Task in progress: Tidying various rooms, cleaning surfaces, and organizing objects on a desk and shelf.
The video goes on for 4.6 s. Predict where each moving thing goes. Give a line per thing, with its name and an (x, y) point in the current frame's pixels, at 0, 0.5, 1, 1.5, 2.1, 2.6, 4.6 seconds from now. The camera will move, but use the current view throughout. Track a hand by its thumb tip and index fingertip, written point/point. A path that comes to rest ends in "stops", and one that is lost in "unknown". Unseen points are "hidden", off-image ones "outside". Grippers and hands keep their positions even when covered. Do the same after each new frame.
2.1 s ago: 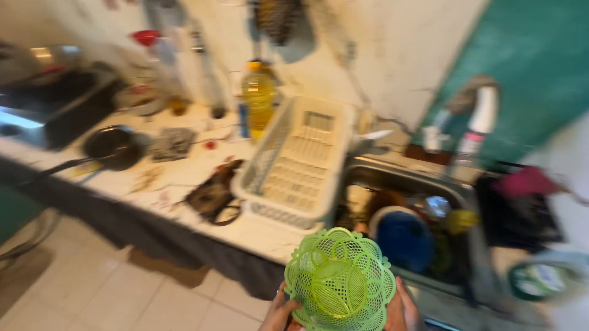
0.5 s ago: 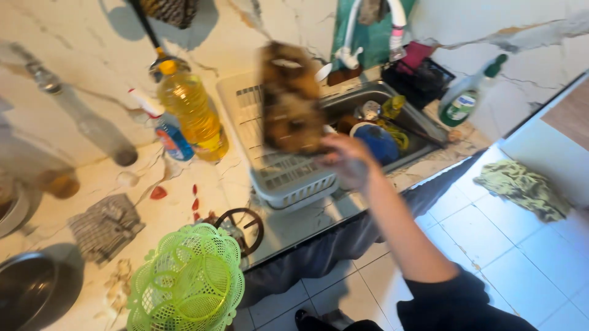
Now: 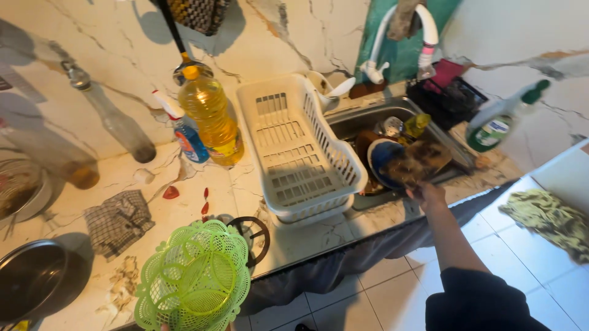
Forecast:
stained wooden cutting board: (414, 164) (400, 172) stops
checkered cloth: (119, 222) (119, 222) (119, 222) (119, 222) (119, 222) (119, 222) (176, 212)
pale vegetable scraps: (122, 283) (122, 283) (122, 283) (140, 292) outside outside outside
right hand: (418, 178)/(418, 176) (397, 190)/(395, 190) (235, 246)/(231, 242) (141, 264)/(141, 254) (127, 303)/(123, 299) outside (199, 201)/(185, 202)

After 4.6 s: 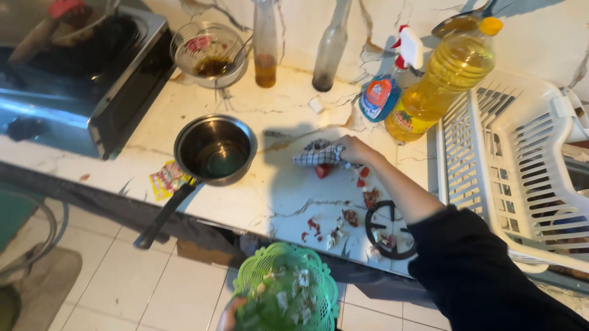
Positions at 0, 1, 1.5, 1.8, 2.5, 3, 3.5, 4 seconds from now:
green plastic basket: (285, 292) (296, 302) (303, 301) (299, 301) (298, 301) (312, 302) stops
round black metal trivet: (391, 230) (391, 230) (391, 230) (391, 230) (395, 238) (410, 236) (526, 300) (550, 281)
checkered cloth: (322, 154) (360, 163) (335, 189) (359, 160) (353, 177) stops
pale vegetable scraps: (290, 292) (299, 300) (306, 300) (304, 299) (305, 302) (320, 302) (321, 305) (322, 307)
red vegetable scraps: (364, 189) (360, 187) (338, 220) (341, 224) stops
left hand: (249, 313)/(266, 304) (257, 296)/(273, 294) (264, 287)/(276, 290) (261, 286)/(272, 290) (264, 312)/(267, 283) (274, 293)/(285, 290) unknown
right hand: (344, 155)/(329, 148) (369, 161)/(363, 160) (351, 201)/(345, 186) (370, 175)/(378, 157) (392, 270)/(398, 255) (405, 258)/(406, 250) (543, 320)/(540, 313) (550, 293)/(547, 290)

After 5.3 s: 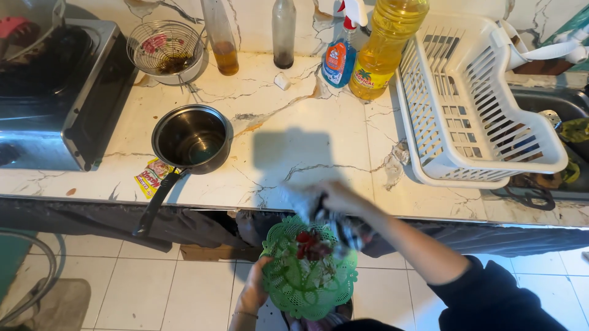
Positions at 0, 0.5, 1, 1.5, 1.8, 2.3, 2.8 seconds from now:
green plastic basket: (309, 267) (313, 273) (338, 270) stops
checkered cloth: (322, 211) (326, 227) (358, 194) (372, 174) (354, 191) (380, 156) (357, 230)
pale vegetable scraps: (311, 272) (315, 272) (337, 273) stops
red vegetable scraps: (311, 246) (310, 245) (343, 249) (343, 248) (342, 246) (344, 249) hidden
crumpled clear plastic wrapper: (398, 156) (398, 156) (398, 156) (398, 156) (398, 156) (394, 174) (343, 248)
left hand: (270, 257)/(282, 257) (275, 256)/(288, 256) (302, 259)/(314, 264) (301, 257)/(314, 263) (302, 257)/(314, 262) (302, 261)/(316, 265) (301, 254)/(314, 257)
right hand: (326, 197)/(305, 186) (332, 201)/(313, 195) (373, 187)/(359, 176) (382, 170)/(379, 152) (373, 193)/(358, 173) (392, 143)/(369, 134) (375, 217)/(353, 207)

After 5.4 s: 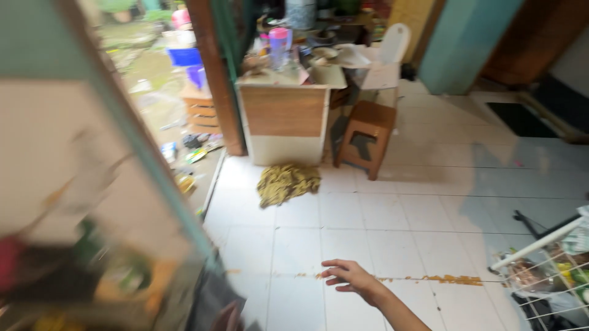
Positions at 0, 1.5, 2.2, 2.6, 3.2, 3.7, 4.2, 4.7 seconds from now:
glass mug with spoon: hidden (257, 59) (257, 59) (264, 66) (264, 82) (249, 81) (266, 148) (258, 263)
small clear drinking glass: hidden (290, 45) (292, 59) (288, 51) (279, 36) (259, 57) (265, 120) (247, 224)
left hand: (248, 290)/(244, 281) (246, 83)/(241, 81) (257, 79)/(252, 73) (269, 83)/(269, 88) (269, 95)/(270, 99) (256, 97)/(262, 100) (279, 160)/(287, 160) (274, 265)/(282, 257)
right hand: (329, 267)/(324, 266) (292, 74)/(289, 78) (294, 66)/(292, 61) (292, 63)/(288, 57) (283, 47)/(279, 40) (266, 67)/(255, 63) (268, 128)/(252, 132) (251, 231)/(224, 247)

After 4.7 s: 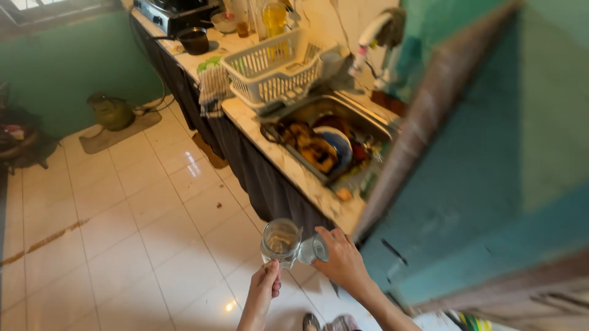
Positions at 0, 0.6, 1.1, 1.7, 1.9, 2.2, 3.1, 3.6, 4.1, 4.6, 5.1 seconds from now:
glass mug with spoon: (281, 242) (314, 142) (316, 164) (312, 140) hidden hidden hidden hidden hidden hidden hidden
small clear drinking glass: (313, 250) (330, 150) (324, 168) hidden hidden hidden hidden hidden hidden hidden hidden
left hand: (276, 262)/(277, 280) (304, 152)/(304, 165) (307, 163)/(301, 173) (323, 165)/(325, 165) (341, 256)/(346, 261) outside unknown
right hand: (316, 265)/(318, 227) (329, 164)/(344, 145) (318, 183)/(335, 168) (322, 198)/(339, 187) (338, 274)/(358, 269) outside unknown

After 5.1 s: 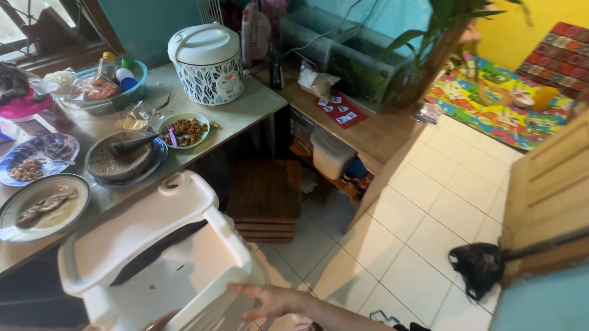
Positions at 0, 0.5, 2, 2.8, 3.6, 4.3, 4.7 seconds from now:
square wooden stool: (264, 193) (264, 193) (284, 188) (278, 166) hidden hidden hidden
stone mortar and pestle on blue plates: (124, 156) (124, 156) (124, 156) (124, 156) (118, 165) (114, 164) (134, 170)
right hand: (243, 317)/(229, 283) (291, 203)/(290, 201) (319, 177)/(321, 176) (272, 170)/(268, 174) (141, 143)/(141, 148) (125, 141)/(129, 151) (133, 141)/(132, 159)

